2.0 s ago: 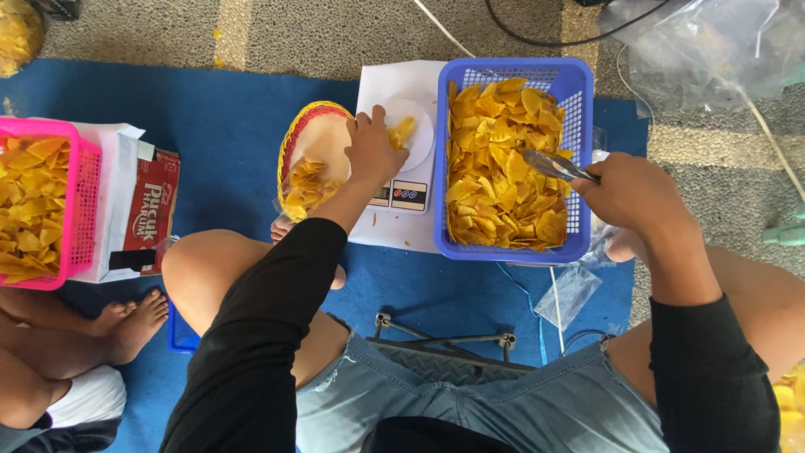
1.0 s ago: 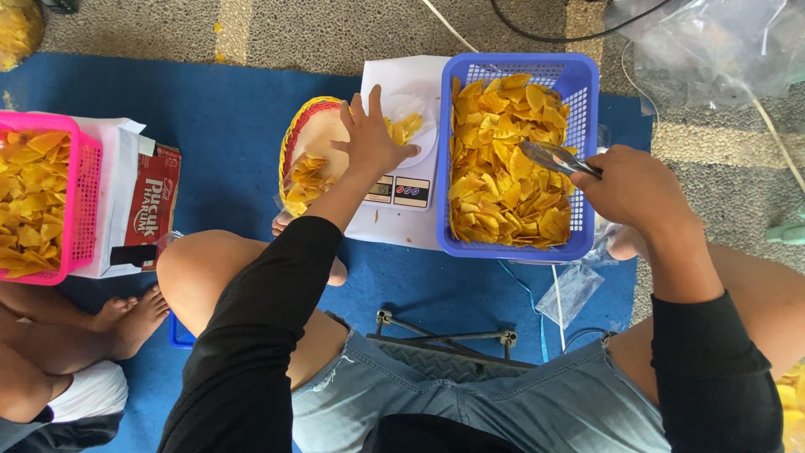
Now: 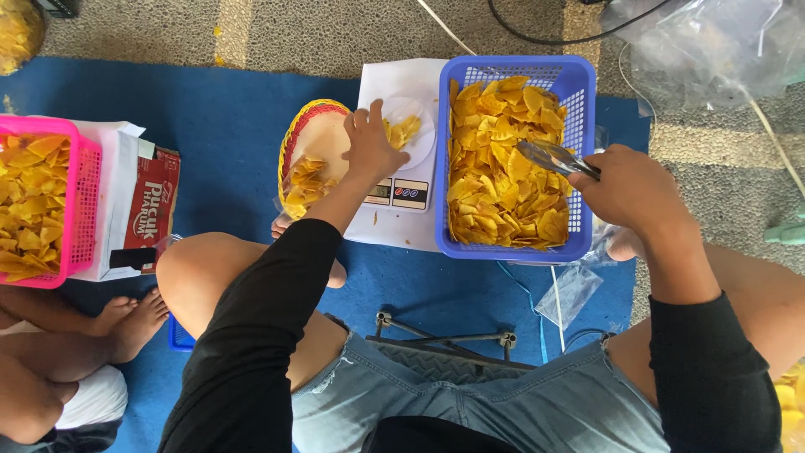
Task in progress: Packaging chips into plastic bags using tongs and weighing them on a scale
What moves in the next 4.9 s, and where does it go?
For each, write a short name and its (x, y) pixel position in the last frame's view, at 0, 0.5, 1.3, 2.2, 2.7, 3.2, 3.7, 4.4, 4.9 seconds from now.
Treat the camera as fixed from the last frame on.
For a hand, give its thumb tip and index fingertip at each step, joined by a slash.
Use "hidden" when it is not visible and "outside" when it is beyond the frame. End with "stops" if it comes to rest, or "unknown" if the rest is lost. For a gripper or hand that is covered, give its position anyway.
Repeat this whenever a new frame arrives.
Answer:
metal tongs: (560, 161) (554, 146) (532, 145) (560, 119) (570, 158) (572, 154) (567, 153) (566, 151) (567, 171)
small clear plastic bag of chips: (401, 131) (393, 125) (456, 132) (422, 119) (401, 122) (401, 119) (401, 119) (401, 119) (396, 125)
left hand: (410, 158)/(381, 103) (379, 152)/(373, 125) (432, 152)/(443, 118) (423, 147)/(407, 111) (402, 144)/(391, 114) (414, 117)/(375, 84) (409, 111)/(373, 83) (414, 133)/(379, 90) (388, 158)/(381, 123)
right hand: (572, 174)/(588, 179) (567, 162)/(572, 145) (547, 163)/(549, 142) (578, 142)/(578, 126) (580, 171)/(588, 173) (583, 172)/(591, 167) (578, 169)/(585, 162) (575, 170)/(588, 161) (571, 186)/(585, 167)

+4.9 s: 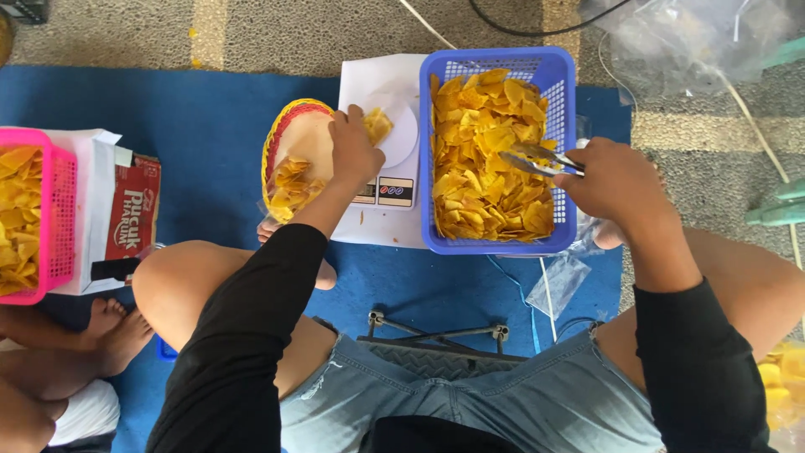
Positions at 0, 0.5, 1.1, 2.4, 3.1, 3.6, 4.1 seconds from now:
metal tongs: (550, 161) (557, 147) (546, 135) (520, 131) (541, 119) (539, 125) (528, 126)
small clear plastic bag of chips: (377, 122) (374, 106) (384, 93) (439, 126) (393, 68) (370, 66) (371, 121)
left hand: (371, 155)/(363, 120) (387, 139)/(354, 106) (398, 124)/(376, 86) (444, 161)/(429, 102) (422, 103)/(386, 50) (390, 106)/(367, 50) (375, 143)/(362, 111)
right hand: (553, 176)/(567, 157) (568, 165)/(579, 144) (564, 153)/(558, 126) (542, 162)/(526, 126) (561, 157)/(549, 117) (562, 162)/(548, 120) (553, 163)/(540, 122)

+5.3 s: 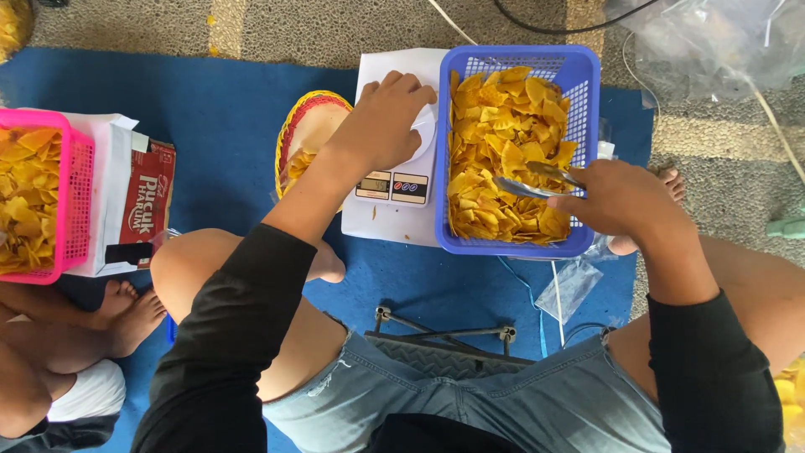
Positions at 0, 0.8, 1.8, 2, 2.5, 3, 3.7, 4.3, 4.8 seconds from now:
metal tongs: (543, 184) (554, 170) (537, 130) (536, 128) (546, 123) (592, 89) (550, 126) (564, 116) (562, 159)
small clear plastic bag of chips: (421, 116) (403, 124) (461, 120) (461, 122) (455, 113) (463, 112) (469, 125) (468, 114) (409, 126)
left hand: (410, 135)/(434, 100) (385, 160)/(390, 108) (424, 139)/(437, 98) (426, 140)/(441, 100) (446, 142)/(444, 102) (462, 148)/(452, 108) (465, 128)/(472, 104) (451, 105)/(457, 95) (403, 110)/(403, 115)
right hand: (547, 200)/(573, 190) (565, 190)/(583, 174) (554, 148)/(556, 119) (558, 149)/(560, 118) (568, 138)/(569, 120) (612, 109)/(629, 87) (580, 136)/(582, 118) (590, 132)/(593, 109) (584, 171)/(585, 157)

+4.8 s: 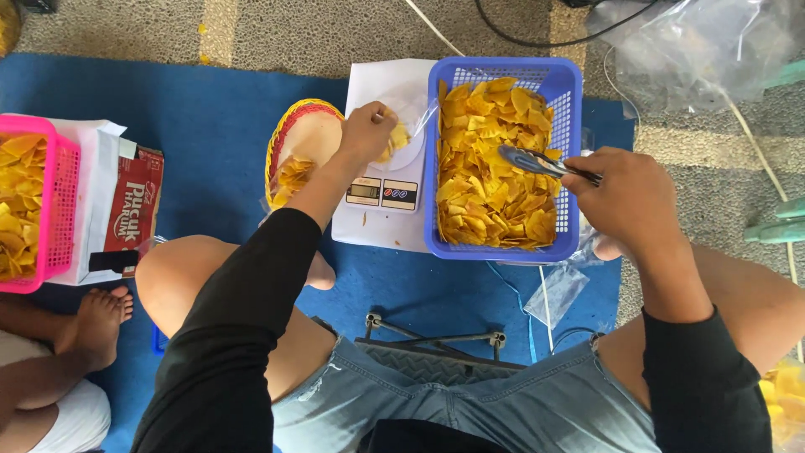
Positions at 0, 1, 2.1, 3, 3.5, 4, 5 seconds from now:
metal tongs: (547, 165) (557, 156) (520, 199) (538, 179) (527, 183) (583, 107) (549, 172)
small clear plastic bag of chips: (399, 133) (387, 132) (395, 127) (384, 92) (428, 103) (457, 119) (381, 120)
left hand: (393, 118)/(393, 123) (375, 85)/(375, 91) (381, 160)/(376, 116) (385, 124)/(358, 92) (424, 132)/(404, 96) (433, 149)/(432, 101) (382, 147)/(363, 117)
right hand: (568, 177)/(569, 163) (571, 175)/(578, 152) (537, 213)/(536, 190) (552, 188)/(557, 173) (538, 186)/(536, 182) (599, 132)/(607, 103) (564, 188)/(569, 172)

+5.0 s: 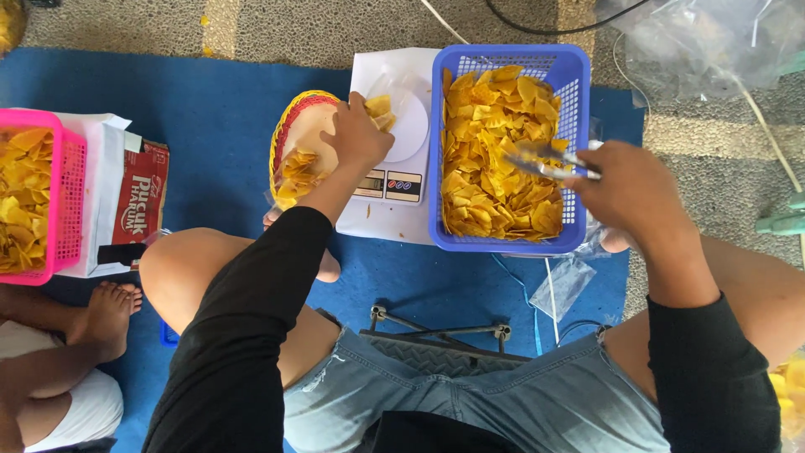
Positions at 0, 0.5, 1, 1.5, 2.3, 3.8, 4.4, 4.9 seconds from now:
metal tongs: (553, 162) (540, 179) (539, 177) (538, 175) (525, 206) (584, 101) (587, 94) (576, 103)
small clear plastic bag of chips: (381, 109) (388, 112) (388, 112) (388, 112) (383, 70) (450, 110) (404, 88) (394, 117)
left hand: (384, 139)/(365, 108) (404, 113)/(368, 74) (401, 84)/(369, 48) (406, 124)/(377, 78) (384, 106)/(364, 73) (432, 150)/(428, 106) (404, 126)/(388, 89) (371, 151)/(372, 113)
right hand: (569, 178)/(574, 162) (549, 197)/(569, 164) (546, 193)/(570, 168) (548, 188)/(556, 172) (544, 213)/(536, 193) (604, 122)/(604, 94) (595, 122)/(607, 89) (586, 129)/(597, 98)

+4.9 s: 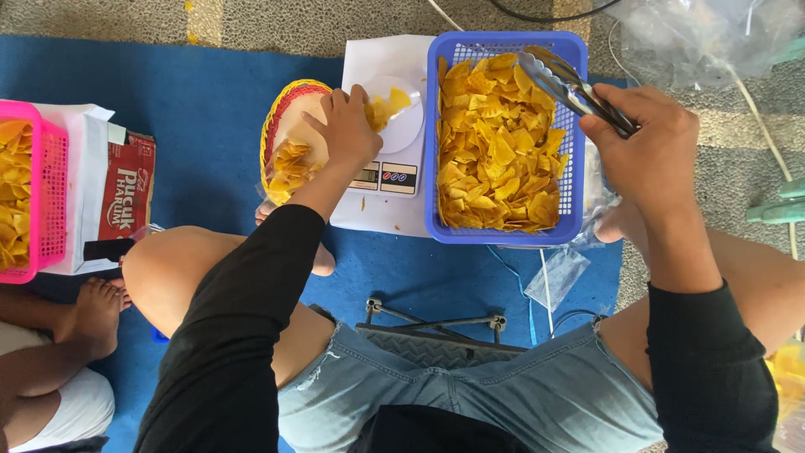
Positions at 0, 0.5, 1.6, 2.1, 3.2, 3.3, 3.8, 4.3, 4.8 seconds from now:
metal tongs: (574, 92) (573, 93) (574, 91) (572, 94) (554, 114) (544, 121) (528, 123) (548, 107) (566, 107)
small clear plastic bag of chips: (387, 107) (396, 107) (396, 107) (392, 108) (444, 91) (448, 100) (462, 113) (456, 98) (395, 85)
left hand: (364, 143)/(365, 103) (385, 118)/(365, 61) (378, 101)/(354, 39) (370, 140)/(370, 105) (422, 114)/(429, 72) (420, 120)/(436, 77) (440, 133)/(453, 92) (440, 132)/(437, 87) (384, 118)/(377, 84)
right hand: (584, 119)/(595, 86) (583, 119)/(595, 87) (582, 119)/(595, 86) (578, 119)/(594, 87) (568, 138)/(573, 100) (559, 141)/(562, 109) (547, 136)/(545, 119) (561, 120)/(568, 95) (581, 128)/(586, 104)

